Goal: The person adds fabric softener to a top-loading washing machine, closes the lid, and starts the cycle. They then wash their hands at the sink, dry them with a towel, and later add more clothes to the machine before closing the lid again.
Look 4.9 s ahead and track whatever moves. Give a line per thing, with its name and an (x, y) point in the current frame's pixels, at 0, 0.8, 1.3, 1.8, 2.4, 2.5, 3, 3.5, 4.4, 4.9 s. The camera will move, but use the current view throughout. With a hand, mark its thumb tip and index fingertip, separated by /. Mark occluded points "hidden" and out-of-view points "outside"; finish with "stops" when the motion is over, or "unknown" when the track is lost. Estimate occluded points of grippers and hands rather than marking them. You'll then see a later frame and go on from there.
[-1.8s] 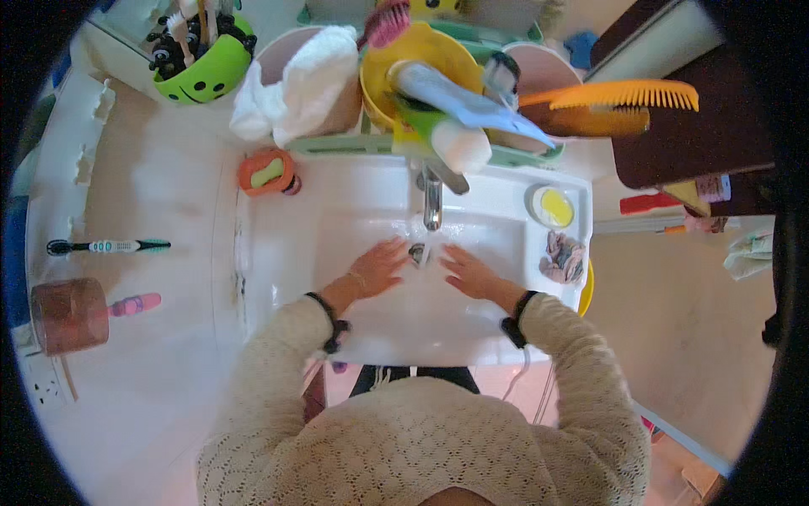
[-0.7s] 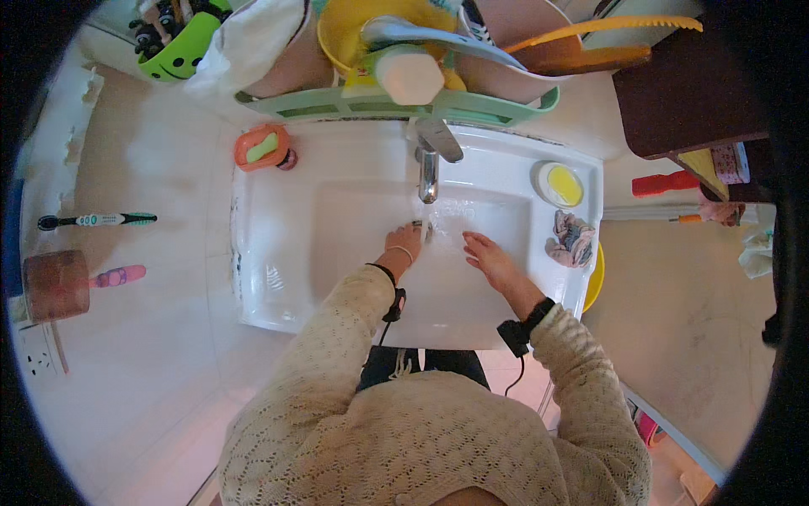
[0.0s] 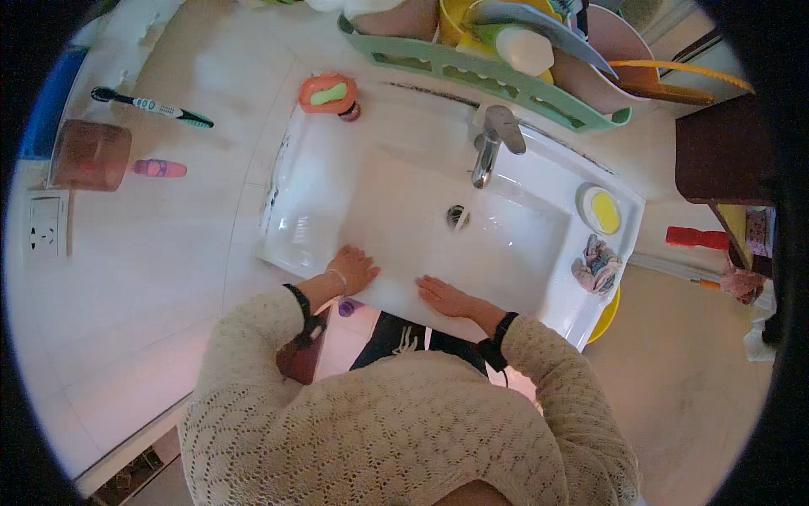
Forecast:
left hand: (378, 276)/(375, 266) (358, 207)/(347, 181) (378, 223)/(386, 198) (381, 229)/(394, 205) (381, 215)/(393, 199) (362, 234)/(377, 218) (439, 265)/(448, 246) (467, 195)/(469, 195) (462, 172)/(470, 183) (465, 181)/(474, 186)
right hand: (426, 298)/(421, 285) (470, 262)/(465, 257) (496, 268)/(489, 263) (516, 292)/(509, 285) (522, 303)/(517, 293) (518, 301)/(513, 291) (518, 302)/(514, 292) (522, 306)/(538, 282) (453, 188)/(450, 186) (495, 211)/(492, 189)

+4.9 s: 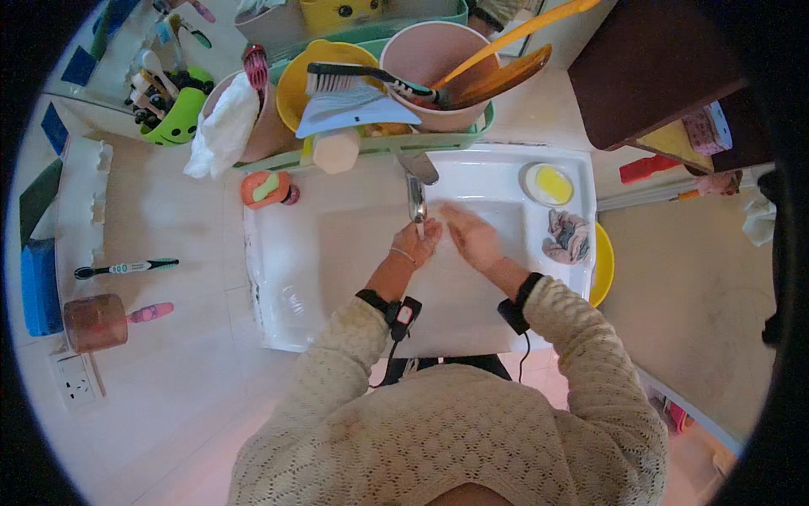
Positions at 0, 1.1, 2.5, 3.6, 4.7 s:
left hand: (416, 215)/(426, 216) (395, 260)/(395, 260) (389, 271)/(382, 238) (582, 380)/(600, 353) (630, 399)/(637, 389)
right hand: (448, 236)/(436, 217) (427, 269)/(423, 257) (458, 290)/(466, 263) outside outside

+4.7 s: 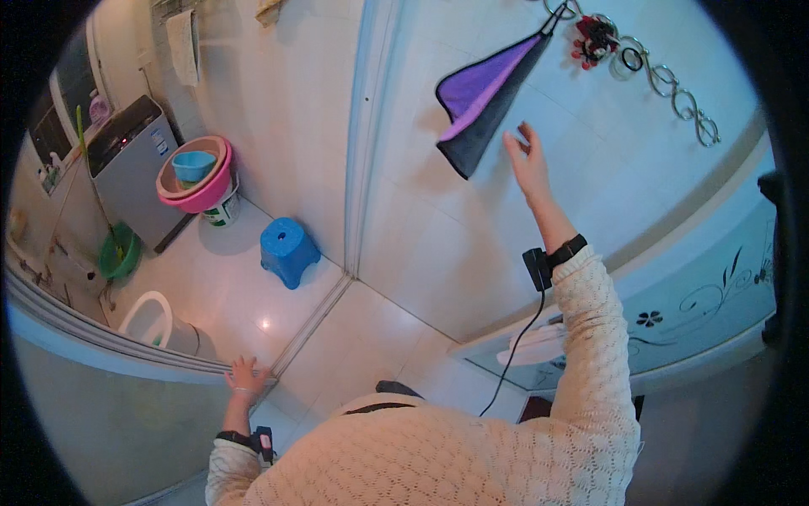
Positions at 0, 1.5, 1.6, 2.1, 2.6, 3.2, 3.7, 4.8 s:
purple and gray hand towel: (484, 104) (275, 299) (274, 318) (252, 354) (256, 310) (236, 344) (251, 338) (278, 277)
left hand: (269, 372)/(254, 359) (230, 306)/(233, 290) (214, 318)/(222, 286) (250, 356)/(253, 334) (256, 306)/(240, 275) (251, 266)/(224, 243) (289, 337)/(288, 322) (288, 332)/(268, 305)
right hand: (501, 137)/(523, 126) (223, 287)/(211, 280) (209, 320)/(200, 289) (235, 331)/(216, 318) (267, 291)/(247, 297) (256, 295)/(240, 298) (259, 409)/(223, 396) (277, 241)/(267, 263)

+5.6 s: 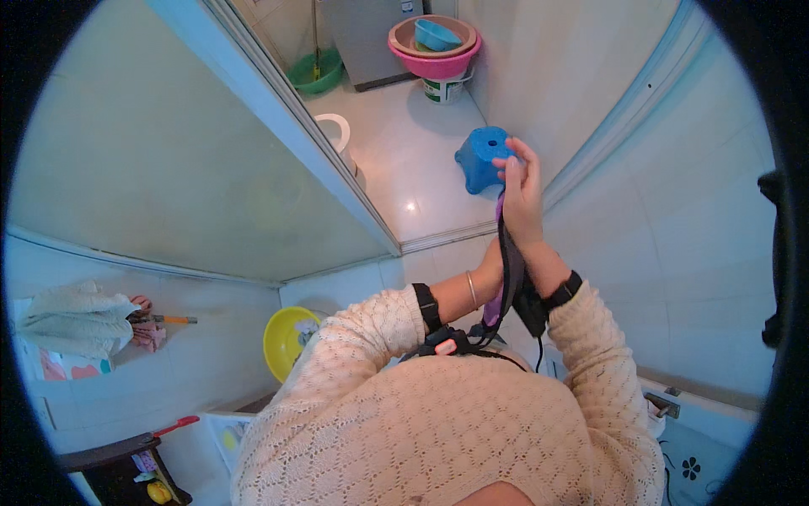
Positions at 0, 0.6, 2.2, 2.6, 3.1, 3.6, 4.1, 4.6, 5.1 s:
purple and gray hand towel: (508, 263) (448, 193) (493, 186) (554, 188) (518, 217) (527, 150) (530, 167) (497, 188) (597, 164)
left hand: (523, 231)/(532, 225) (443, 170)/(465, 177) (503, 183)/(497, 166) (503, 234)/(524, 203) (481, 238)/(499, 229) (524, 166)/(528, 137) (503, 177)/(516, 169) (478, 145)/(497, 153) (550, 211)/(560, 160)
right hand: (512, 160)/(512, 142) (467, 218)/(463, 209) (512, 153)/(490, 160) (574, 136)/(547, 149) (517, 212)/(523, 200) (543, 121)/(515, 122) (551, 123)/(547, 127) (490, 202)/(491, 176) (655, 176)/(623, 155)

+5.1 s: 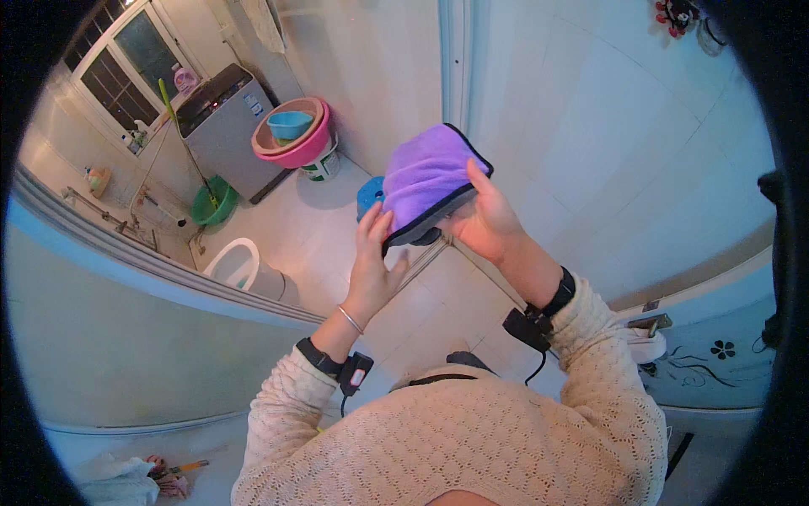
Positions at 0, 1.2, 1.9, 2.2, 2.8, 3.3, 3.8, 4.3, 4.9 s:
purple and gray hand towel: (430, 181) (588, 84) (583, 51) (615, 92) (615, 92) (615, 92) hidden hidden hidden
left hand: (406, 251)/(384, 208) outside (597, 6)/outside (447, 121)/(444, 111) (300, 322)/(297, 321) (323, 352)/(320, 354) (326, 324)/(330, 329) (273, 281)/(277, 289) (202, 256)/(206, 263)
right hand: (476, 159)/(437, 163) (635, 193)/(615, 164) (613, 225)/(597, 219) (576, 226)/(566, 225) (446, 185)/(441, 187) (385, 160)/(384, 165) (318, 119)/(318, 125) (279, 110)/(279, 115) (237, 114)/(239, 117)

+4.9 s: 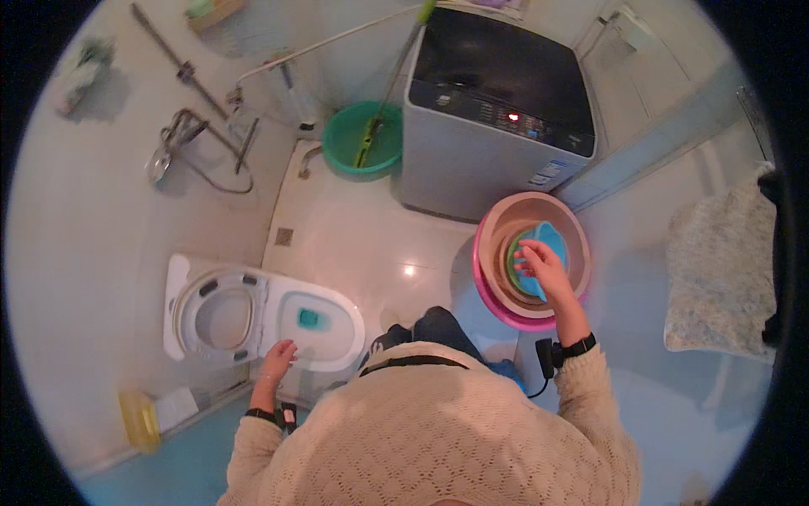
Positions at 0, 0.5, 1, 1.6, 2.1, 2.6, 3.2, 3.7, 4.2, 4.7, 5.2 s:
left hand: (293, 347)/(292, 343) (298, 322)/(299, 323) (296, 280)/(296, 281) (301, 264)/(300, 264) (299, 270)/(300, 269) (303, 269)/(302, 269) (306, 269)/(305, 270) (306, 270)/(306, 269) (309, 270)/(307, 274) (306, 273)/(305, 274) (302, 287)/(301, 287)
right hand: (527, 247)/(522, 243) (543, 166)/(549, 149) (542, 162)/(550, 147) (540, 168)/(543, 148) (539, 169)/(541, 147) (538, 168)/(542, 142) (536, 171)/(540, 144) (539, 166)/(548, 139) stops

